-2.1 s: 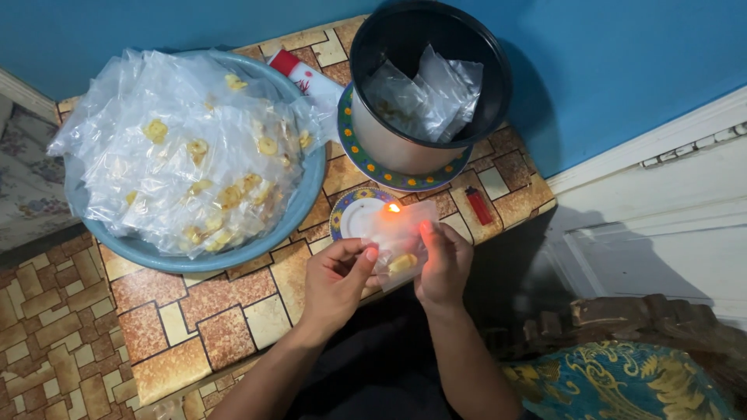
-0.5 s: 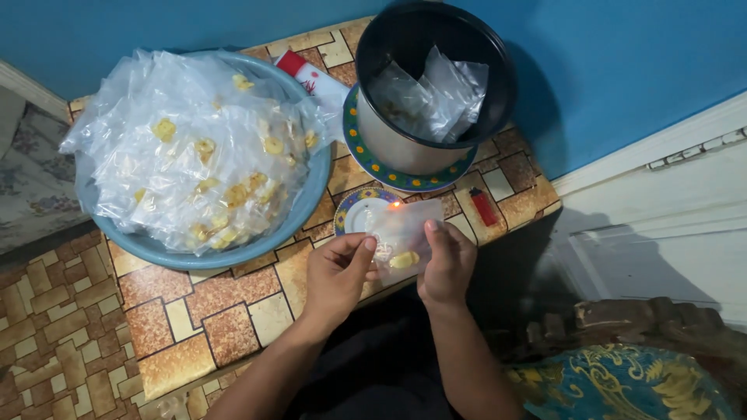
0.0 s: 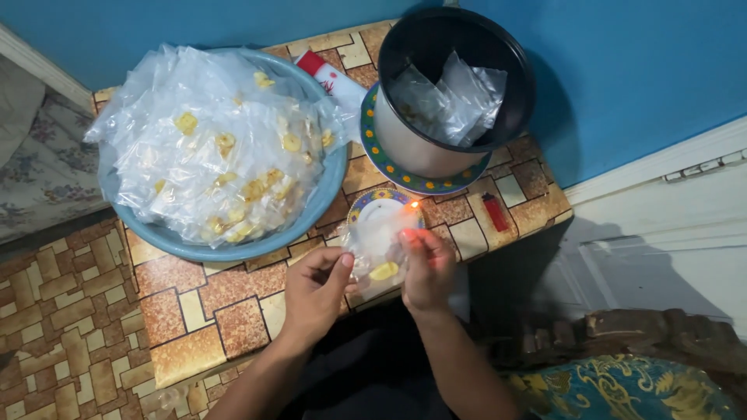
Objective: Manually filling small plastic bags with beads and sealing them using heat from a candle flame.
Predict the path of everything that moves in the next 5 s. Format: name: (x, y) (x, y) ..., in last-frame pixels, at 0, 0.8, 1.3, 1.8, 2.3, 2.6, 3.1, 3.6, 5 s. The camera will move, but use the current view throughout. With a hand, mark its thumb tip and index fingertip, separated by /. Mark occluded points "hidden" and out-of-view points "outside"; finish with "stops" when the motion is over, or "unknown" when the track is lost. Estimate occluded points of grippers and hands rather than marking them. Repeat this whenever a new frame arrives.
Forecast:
small clear plastic bag with yellow contents: (381, 250) (352, 282) (371, 291) (364, 312) (455, 90) (455, 93) (457, 100) stops
small clear plastic bag with yellow contents: (284, 136) (284, 136) (284, 136) (284, 136) (284, 136) (284, 136) (284, 136) (284, 136) (364, 278)
left hand: (349, 256)/(353, 255) (344, 290)/(348, 287) (294, 280)/(297, 280) (341, 306)/(336, 302) (211, 187)/(211, 185) (212, 186)/(218, 173) (232, 157)/(224, 144) (256, 147)/(245, 141) (343, 282)/(357, 275)
right hand: (398, 231)/(397, 239) (354, 283)/(351, 279) (392, 290)/(391, 288) (388, 304)/(380, 308) (507, 56)/(503, 57) (490, 54)/(479, 55) (596, 111)/(590, 116) (435, 233)/(433, 226) (378, 279)/(376, 273)

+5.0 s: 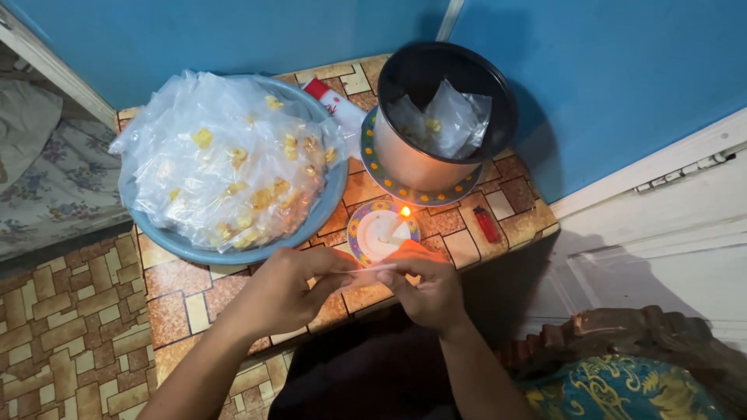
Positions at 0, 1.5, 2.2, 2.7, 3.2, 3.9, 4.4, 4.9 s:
small clear plastic bag with yellow contents: (366, 273) (370, 263) (378, 253) (392, 249) (407, 246) (430, 246) (443, 249) (422, 243)
left hand: (347, 277)/(360, 271) (348, 268)/(346, 259) (358, 251)/(356, 254) (371, 249)/(368, 248) (385, 248)/(383, 245) (408, 244)/(405, 241) (425, 244)/(422, 245) (395, 239)/(396, 238)
right hand: (379, 275)/(378, 269) (397, 243)/(392, 256) (406, 230)/(402, 247) (417, 224)/(414, 234) (435, 223)/(430, 235) (458, 230)/(456, 238) (472, 231)/(468, 242) (450, 225)/(449, 236)

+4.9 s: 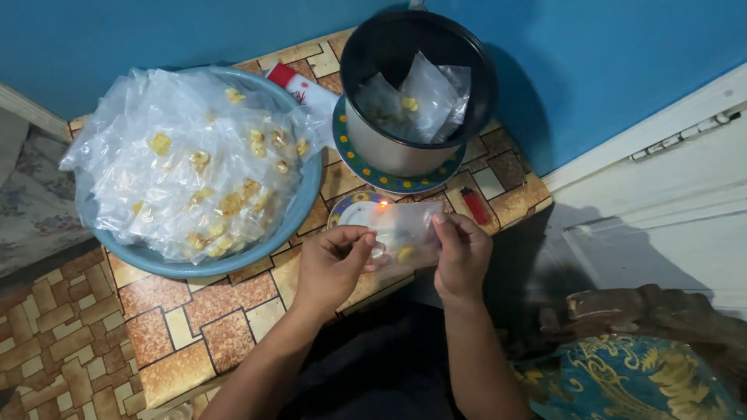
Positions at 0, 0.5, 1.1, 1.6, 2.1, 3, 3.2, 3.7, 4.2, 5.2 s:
small clear plastic bag with yellow contents: (404, 237) (377, 243) (332, 269) (352, 289) (354, 314) (411, 108) stops
small clear plastic bag with yellow contents: (160, 144) (160, 144) (160, 144) (160, 144) (160, 144) (160, 144) (160, 144) (161, 146) (165, 149) (142, 148)
left hand: (374, 235)/(377, 233) (346, 247)/(350, 245) (295, 290)/(280, 239) (336, 296)/(337, 300) (305, 323)/(317, 322) (193, 168)/(170, 155) (175, 164)/(177, 160) (166, 150)/(144, 140) (152, 155)/(164, 150) (132, 139)/(135, 142)
right hand: (433, 214)/(432, 225) (403, 215)/(398, 236) (355, 256)/(361, 265) (345, 316)/(358, 278) (403, 312)/(377, 314) (483, 77)/(485, 85) (449, 202)/(438, 198) (328, 345)/(322, 339) (326, 330)/(320, 326) (312, 343)/(307, 331)

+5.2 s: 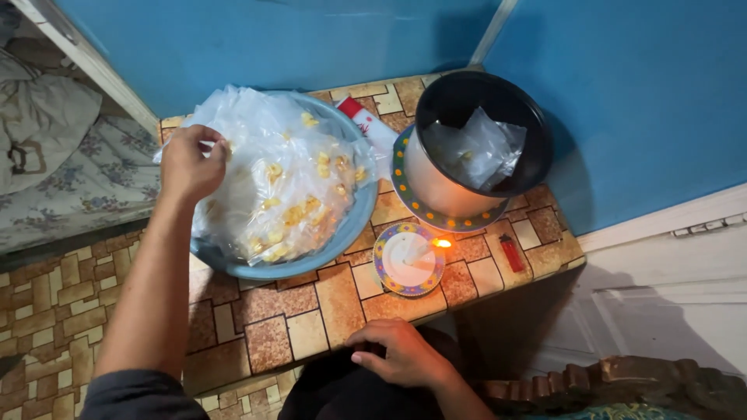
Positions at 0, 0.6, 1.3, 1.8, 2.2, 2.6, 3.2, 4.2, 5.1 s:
small clear plastic bag with yellow contents: (229, 152) (313, 244) (410, 300) (412, 305) (413, 307) (418, 316) (421, 315) (412, 303) (411, 276)
left hand: (222, 142)/(223, 145) (292, 272)/(297, 268) (398, 287)/(392, 263) (409, 289)/(403, 274) (405, 283)/(404, 286) (417, 302)/(420, 303) (420, 302)/(424, 296) (387, 286)/(385, 279) (385, 269)/(383, 274)
right hand: (352, 357)/(348, 345) (397, 329)/(366, 285) (413, 308)/(416, 301) (413, 306)/(422, 293) (414, 320)/(424, 295) (415, 313)/(421, 322) (423, 305)/(420, 305) (430, 284)/(426, 291) (443, 266)/(435, 274)

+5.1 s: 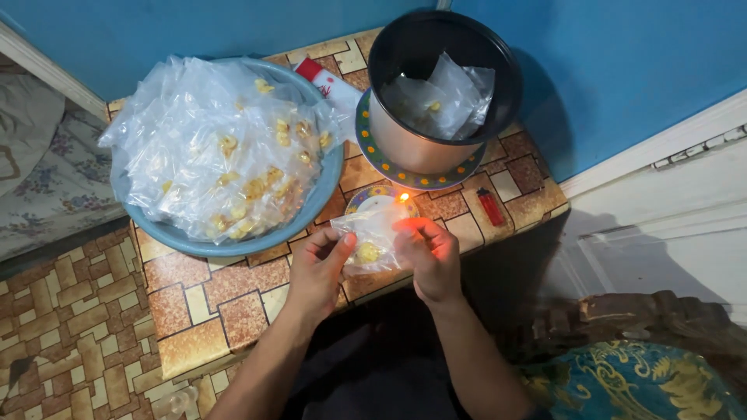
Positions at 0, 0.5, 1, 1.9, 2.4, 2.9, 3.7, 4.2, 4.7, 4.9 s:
small clear plastic bag with yellow contents: (372, 238) (375, 238) (387, 233) (417, 229) (433, 229) (423, 228) (380, 233) (349, 256) (338, 287) (338, 300)
left hand: (350, 235)/(350, 240) (356, 240)/(355, 241) (366, 244)/(363, 236) (390, 234)/(388, 222) (409, 230)/(407, 221) (397, 233)/(394, 221) (350, 245)/(349, 233) (320, 253)/(318, 243) (333, 301)/(331, 294) (317, 303)/(325, 308)
right hand: (405, 224)/(399, 234) (409, 218)/(402, 230) (425, 213)/(417, 221) (452, 214)/(447, 227) (474, 218)/(467, 237) (459, 213)/(453, 236) (417, 214)/(409, 224) (369, 253)/(372, 255) (335, 290)/(335, 290) (331, 302)/(334, 300)

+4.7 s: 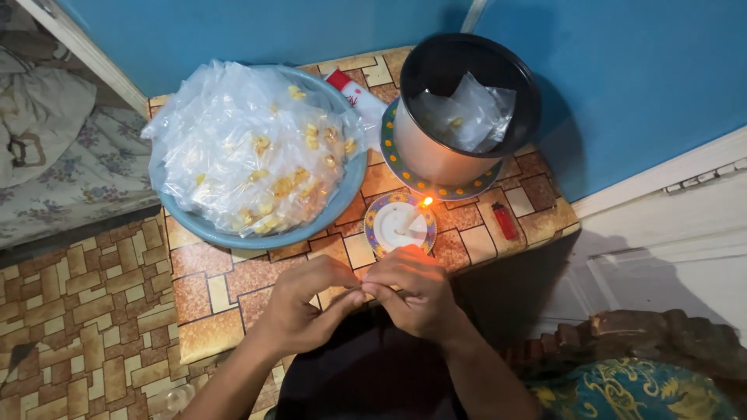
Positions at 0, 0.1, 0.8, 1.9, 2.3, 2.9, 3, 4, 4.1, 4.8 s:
small clear plastic bag with yellow contents: (361, 286) (360, 298) (357, 312) (470, 120) stops
left hand: (363, 294)/(361, 288) (348, 294)/(354, 301) (317, 309)/(327, 318) unknown
right hand: (365, 285)/(364, 284) (361, 294)/(364, 293) (369, 312)/(370, 312) (519, 113)/(522, 113) (463, 201)/(461, 198) (445, 214)/(447, 209) (448, 214)/(449, 209) (453, 214)/(456, 208) stops

